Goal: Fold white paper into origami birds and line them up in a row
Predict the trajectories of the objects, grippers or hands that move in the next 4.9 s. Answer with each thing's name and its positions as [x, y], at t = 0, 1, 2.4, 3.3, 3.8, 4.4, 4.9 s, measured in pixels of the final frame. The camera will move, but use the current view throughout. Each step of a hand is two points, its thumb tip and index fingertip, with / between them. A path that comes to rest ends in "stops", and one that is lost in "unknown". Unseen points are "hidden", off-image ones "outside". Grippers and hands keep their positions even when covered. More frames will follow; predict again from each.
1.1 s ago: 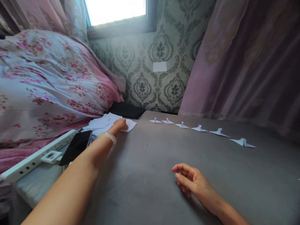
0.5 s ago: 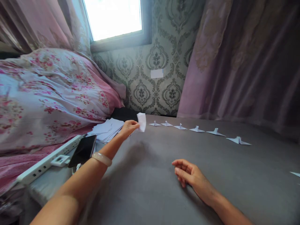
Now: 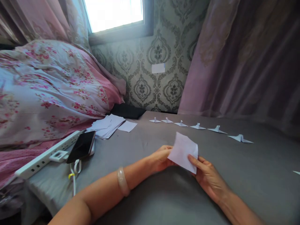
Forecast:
white paper sheet: [184, 152] [182, 161] [183, 159] [182, 158] [184, 159] [186, 156] [193, 168]
left hand: [184, 151]/[184, 155] [165, 154]/[170, 147] [175, 157]/[170, 162] [186, 174]/[186, 165] [183, 166]/[183, 165] [182, 162]/[181, 164] [195, 161]/[194, 168]
right hand: [188, 155]/[183, 154] [194, 165]/[189, 161] [194, 163]/[198, 171] [192, 174]/[189, 169] [197, 168]/[195, 169] [200, 163]/[191, 154] [201, 148]/[192, 153]

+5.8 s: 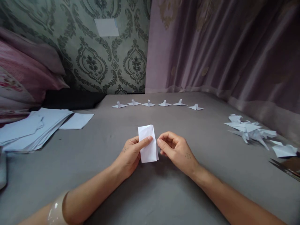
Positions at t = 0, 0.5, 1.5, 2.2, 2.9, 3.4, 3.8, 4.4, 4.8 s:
left hand: [153, 137]/[153, 141] [154, 139]/[154, 142] [153, 138]/[152, 144] [152, 137]/[152, 144] [153, 142]/[149, 148] [153, 145]/[148, 149] [155, 145]/[152, 150] [146, 146]/[150, 143] [145, 152]/[151, 153]
right hand: [157, 141]/[158, 144] [156, 143]/[157, 143] [154, 146]/[156, 149] [158, 148]/[152, 145] [158, 149]/[154, 149] [158, 149]/[155, 151] [158, 147]/[156, 150] [155, 147]/[156, 149] [155, 146]/[156, 149]

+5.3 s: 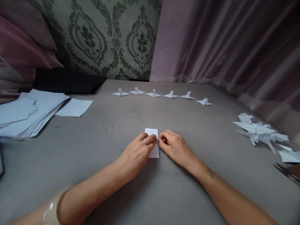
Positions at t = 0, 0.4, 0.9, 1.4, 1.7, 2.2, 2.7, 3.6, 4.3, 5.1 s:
white paper sheet: [151, 143] [152, 143] [152, 143] [152, 143] [151, 143] [159, 141] [152, 133] stops
thin white paper scrap: hidden hidden [159, 134] [178, 165] stops
left hand: [150, 148]/[156, 151] [152, 147]/[155, 152] [151, 147]/[158, 146] [148, 142]/[153, 142] [142, 136]/[149, 136] [156, 143]/[154, 136] [142, 131]/[140, 123] [156, 145]/[151, 134] [146, 139]/[144, 143] [142, 135]/[138, 142]
right hand: [161, 140]/[161, 143] [161, 137]/[160, 139] [164, 133]/[162, 136] [179, 128]/[176, 128] [170, 139]/[164, 136] [162, 145]/[155, 142] [172, 139]/[165, 130] [166, 141]/[161, 141] [162, 138]/[160, 142] [161, 131]/[165, 139]

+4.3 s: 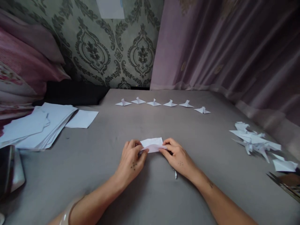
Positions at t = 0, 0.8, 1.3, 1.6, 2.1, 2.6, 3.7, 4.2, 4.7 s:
left hand: [146, 150]/[145, 153] [143, 146]/[140, 152] [142, 145]/[139, 152] [142, 145]/[139, 152] [143, 147]/[150, 144] [145, 156]/[150, 154] [131, 160]/[143, 156] [133, 156]/[142, 156] [149, 154]/[144, 139]
right hand: [161, 149]/[160, 152] [161, 142]/[165, 149] [161, 141]/[165, 149] [161, 141]/[165, 149] [160, 144]/[155, 144] [156, 150]/[153, 151] [160, 150]/[157, 145] [176, 165]/[168, 162] [155, 151]/[154, 136]

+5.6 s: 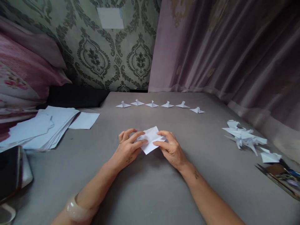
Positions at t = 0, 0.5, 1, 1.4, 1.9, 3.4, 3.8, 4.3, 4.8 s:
white paper sheet: [151, 140] [150, 146] stops
left hand: [137, 144]/[147, 142] [142, 156]/[146, 156] [146, 144]/[142, 150] [142, 143]/[138, 149] [141, 143]/[138, 147] [134, 161]/[137, 165] [147, 153]/[144, 146] [148, 150]/[149, 150] [146, 141]/[144, 142]
right hand: [161, 143]/[153, 145] [161, 150]/[154, 149] [158, 144]/[160, 151] [159, 144]/[162, 150] [159, 144]/[162, 147] [157, 149]/[154, 145] [166, 149]/[160, 142] [159, 143]/[158, 137] [158, 147]/[149, 143]

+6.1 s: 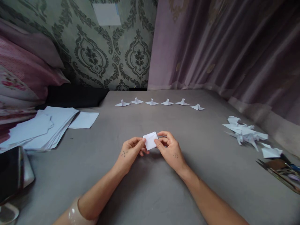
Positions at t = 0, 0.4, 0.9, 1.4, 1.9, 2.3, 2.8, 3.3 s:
left hand: [148, 140]/[148, 144] [142, 142]/[143, 135] [147, 152]/[153, 148] [149, 144]/[148, 137] [150, 145]/[149, 146] [148, 147]/[149, 149] [148, 142]/[145, 147] [151, 150]/[153, 148]
right hand: [156, 140]/[158, 136] [155, 143]/[150, 142] [156, 152]/[153, 146] [157, 154]/[153, 152] [156, 153]/[154, 152] [155, 148]/[155, 148] [155, 143]/[157, 149] [156, 142]/[158, 148]

